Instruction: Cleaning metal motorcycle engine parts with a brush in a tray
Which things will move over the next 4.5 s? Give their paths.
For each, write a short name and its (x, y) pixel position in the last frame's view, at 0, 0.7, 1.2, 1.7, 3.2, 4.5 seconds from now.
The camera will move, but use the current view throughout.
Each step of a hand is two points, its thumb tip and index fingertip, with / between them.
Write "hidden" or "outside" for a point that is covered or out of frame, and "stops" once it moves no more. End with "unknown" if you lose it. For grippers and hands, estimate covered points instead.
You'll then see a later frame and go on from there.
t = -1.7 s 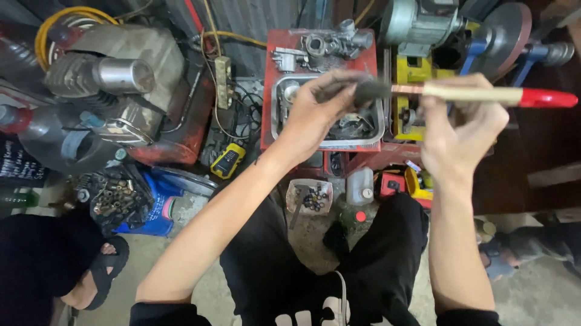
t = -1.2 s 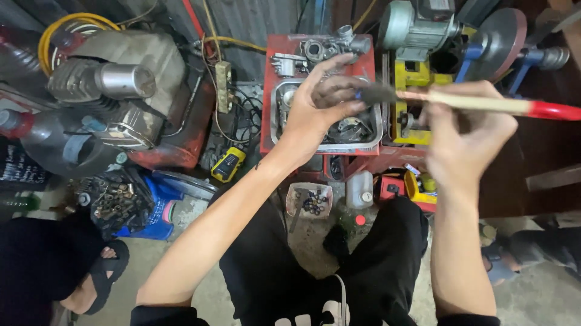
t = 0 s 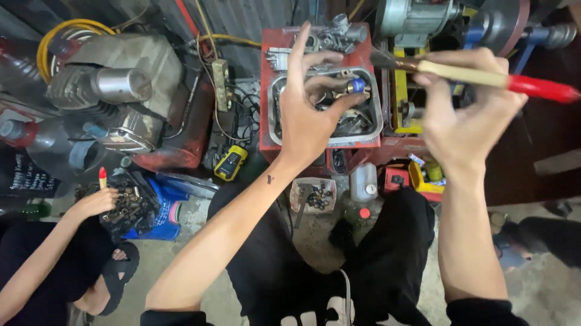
paintbrush with red-tipped wooden handle: (470, 76) (474, 96) (424, 203) (416, 203) (469, 196) (449, 75)
small blue roller weight: (356, 86) (340, 89) hidden hidden hidden hidden
left hand: (363, 92)/(305, 28) (349, 101)/(319, 33) (287, 184)/(288, 185) (298, 194)/(296, 183) (322, 106)/(326, 113) (337, 118)/(335, 106)
right hand: (426, 60)/(424, 61) (458, 82)/(459, 97) (413, 202)/(409, 206) (403, 200)/(397, 205) (453, 191)/(447, 194) (412, 69)/(413, 65)

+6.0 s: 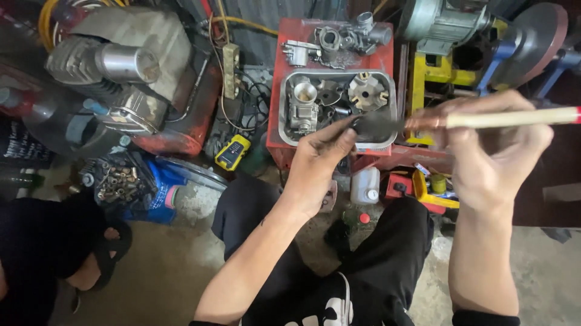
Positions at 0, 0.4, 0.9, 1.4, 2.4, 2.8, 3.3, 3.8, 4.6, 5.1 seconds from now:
paintbrush with red-tipped wooden handle: (477, 120) (474, 112) (469, 114) (469, 120) (481, 126) (472, 164) (412, 116) (375, 87) (440, 89) (441, 84)
small dark roller weight: (357, 124) (356, 121) hidden hidden (353, 127) (334, 149) (277, 149) hidden hidden hidden
left hand: (353, 135)/(356, 117) (349, 131)/(354, 115) (352, 134)/(352, 115) (357, 137)/(354, 116) (349, 133)/(348, 121) (334, 140)/(330, 138) (280, 156)/(282, 144) (272, 201)/(288, 159) (301, 194)/(303, 188) (341, 121)/(334, 119)
right hand: (447, 109)/(449, 109) (429, 100)/(428, 99) (429, 103)/(432, 99) (433, 109)/(436, 103) (436, 110)/(435, 111) (432, 150)/(439, 150) (518, 162)/(502, 166) (395, 79)/(401, 68) (427, 87)/(418, 87) (431, 77)/(425, 104)

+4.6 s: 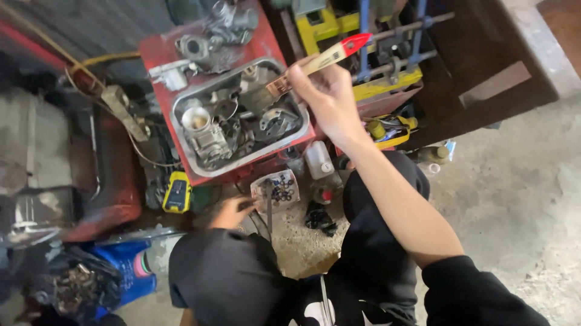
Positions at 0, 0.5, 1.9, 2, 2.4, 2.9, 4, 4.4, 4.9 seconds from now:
paintbrush with red-tipped wooden handle: (307, 70) (307, 62) (336, 60) (339, 58) (344, 58) (316, 81) (320, 90) (324, 91) (326, 83)
shiny steel sleeve bushing: hidden hidden hidden hidden hidden (213, 107) (232, 110) stops
left hand: (257, 206)/(257, 199) (230, 145)/(227, 143) (241, 118)/(250, 124) (235, 125)/(249, 132) (241, 107)/(244, 108) (206, 106)/(221, 90) (226, 102)/(239, 89) (214, 98)/(225, 99) (214, 100)/(228, 92)
right hand: (292, 74)/(287, 75) (293, 60)/(303, 89) (321, 53)/(324, 69) (324, 52)/(330, 64) (331, 52)/(335, 67) (294, 83)/(292, 83) (295, 82)/(291, 76) (304, 91)/(316, 77) (301, 75)/(310, 70)

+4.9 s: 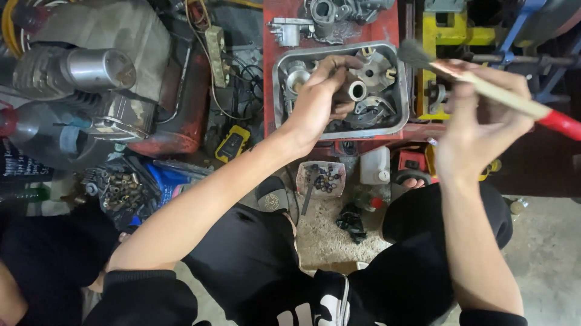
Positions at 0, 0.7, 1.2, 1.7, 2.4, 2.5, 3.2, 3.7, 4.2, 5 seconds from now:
paintbrush with red-tipped wooden handle: (490, 91) (475, 106) (451, 111) (429, 126) (424, 140) (439, 125) (404, 147) (407, 144) (402, 144) (445, 125)
shiny steel sleeve bushing: (354, 88) (344, 93) (345, 93) (350, 95) (350, 98) (354, 95) (351, 90) stops
left hand: (342, 70)/(360, 67) (351, 67)/(370, 86) (350, 66)/(381, 78) (354, 70)/(380, 88) (353, 71)/(378, 95) (361, 73)/(381, 90) (348, 61)/(372, 87) (348, 59)/(374, 76) (347, 58)/(380, 64) (348, 61)/(379, 65)
right hand: (465, 74)/(478, 71) (451, 88)/(468, 86) (425, 90)/(425, 95) (396, 112)/(393, 120) (396, 128)/(378, 137) (409, 103)/(394, 117) (392, 118)/(368, 122) (395, 113)/(380, 120) (373, 128)/(374, 121) (434, 92)/(430, 101)

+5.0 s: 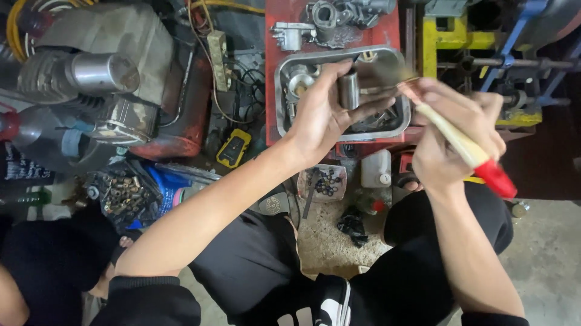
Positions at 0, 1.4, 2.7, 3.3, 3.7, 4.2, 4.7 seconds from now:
paintbrush with red-tipped wooden handle: (445, 127) (436, 139) (431, 144) (447, 124) (440, 133) (460, 119) (546, 112)
shiny steel sleeve bushing: (349, 91) (347, 94) (350, 93) (358, 95) (353, 95) (357, 100) (364, 107)
left hand: (349, 64)/(379, 68) (353, 66)/(385, 79) (352, 67)/(381, 77) (357, 71)/(378, 79) (350, 68)/(371, 80) (357, 74)/(384, 88) (384, 113)/(389, 93)
right hand: (433, 95)/(429, 103) (404, 123)/(397, 136) (402, 129)/(392, 134) (429, 109)/(432, 106) (404, 113)/(397, 126) (425, 111)/(427, 109) (525, 102)/(507, 92)

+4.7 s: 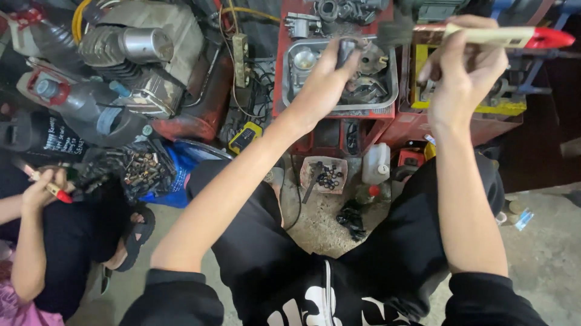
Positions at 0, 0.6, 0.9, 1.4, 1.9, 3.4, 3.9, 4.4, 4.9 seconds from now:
paintbrush with red-tipped wooden handle: (474, 36) outside outside outside (415, 7) (413, 9) (406, 15) (426, 6) (420, 14)
shiny steel sleeve bushing: (346, 53) (344, 44) (326, 40) (335, 43) (339, 51) (331, 48) (327, 53) (337, 54) (323, 34)
left hand: (359, 52)/(367, 45) (358, 50)/(351, 30) (338, 45)/(331, 30) (332, 51)/(333, 26) (327, 54)/(335, 41) (324, 47)/(330, 38) (320, 47)/(327, 45) (332, 65)/(325, 46) (326, 46)/(304, 24)
right hand: (456, 27)/(447, 26) outside outside (377, 8)/(374, 6) (390, 10)/(393, 7) (389, 11)/(388, 8) (387, 17)/(383, 12) (398, 6)/(401, 3) (392, 14)/(385, 10)

